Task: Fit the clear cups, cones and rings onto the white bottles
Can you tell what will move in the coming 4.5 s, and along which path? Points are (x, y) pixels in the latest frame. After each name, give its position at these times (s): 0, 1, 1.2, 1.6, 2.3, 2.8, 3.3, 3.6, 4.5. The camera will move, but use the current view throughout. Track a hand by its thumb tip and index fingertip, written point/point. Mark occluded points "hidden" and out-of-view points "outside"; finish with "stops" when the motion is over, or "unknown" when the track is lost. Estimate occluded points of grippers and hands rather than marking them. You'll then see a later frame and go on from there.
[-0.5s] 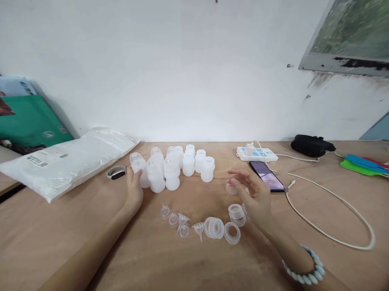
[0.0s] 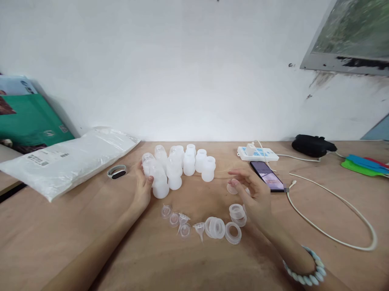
white bottle with clear cap: (150, 167) (157, 162) stops
white bottle with clear cap: (159, 181) (165, 174) stops
clear plastic cone: (166, 211) (166, 211) (166, 211) (166, 211) (178, 195) (203, 204) (206, 202) (207, 202) (206, 206)
clear threaded ring: (217, 229) (217, 229) (217, 229) (217, 228) (214, 204) (204, 205) (204, 202) (204, 203) (203, 208)
left hand: (155, 172)/(144, 158) (177, 186)/(153, 160) (162, 173)/(146, 157) (174, 194)/(167, 190) (179, 200)/(176, 196) (207, 212)/(197, 205) (207, 206)/(201, 202) (210, 212)/(200, 203) (211, 219)/(201, 204)
right hand: (233, 180)/(229, 174) (228, 182)/(224, 180) (220, 189)/(219, 190) (218, 244)/(217, 222) (217, 212)/(214, 201) (204, 214)/(201, 199) (205, 210)/(204, 197) (211, 203)/(208, 207) (213, 201)/(215, 208)

